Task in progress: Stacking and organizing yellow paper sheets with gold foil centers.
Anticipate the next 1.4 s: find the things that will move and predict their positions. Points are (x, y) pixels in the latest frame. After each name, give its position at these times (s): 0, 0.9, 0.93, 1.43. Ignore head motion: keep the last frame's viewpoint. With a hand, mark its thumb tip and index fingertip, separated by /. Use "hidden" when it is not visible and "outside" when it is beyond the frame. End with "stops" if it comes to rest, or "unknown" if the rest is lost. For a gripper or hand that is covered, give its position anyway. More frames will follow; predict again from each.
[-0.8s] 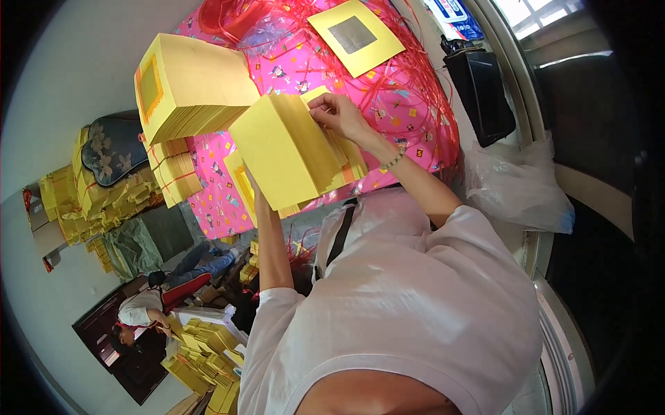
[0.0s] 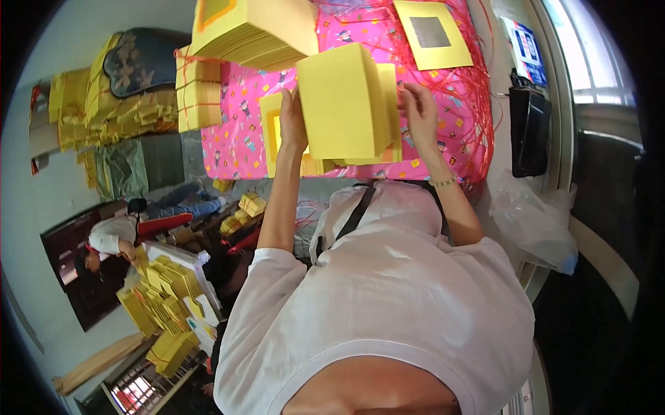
yellow sheet with gold foil center: (275, 130) (293, 131) stops
left hand: (283, 88)/(310, 79) (294, 177)/(288, 160) (294, 176)/(288, 160) (294, 172)/(291, 166)
right hand: (401, 95)/(398, 89) (319, 175)/(312, 164) (319, 174)/(313, 163) (315, 163)/(321, 161)

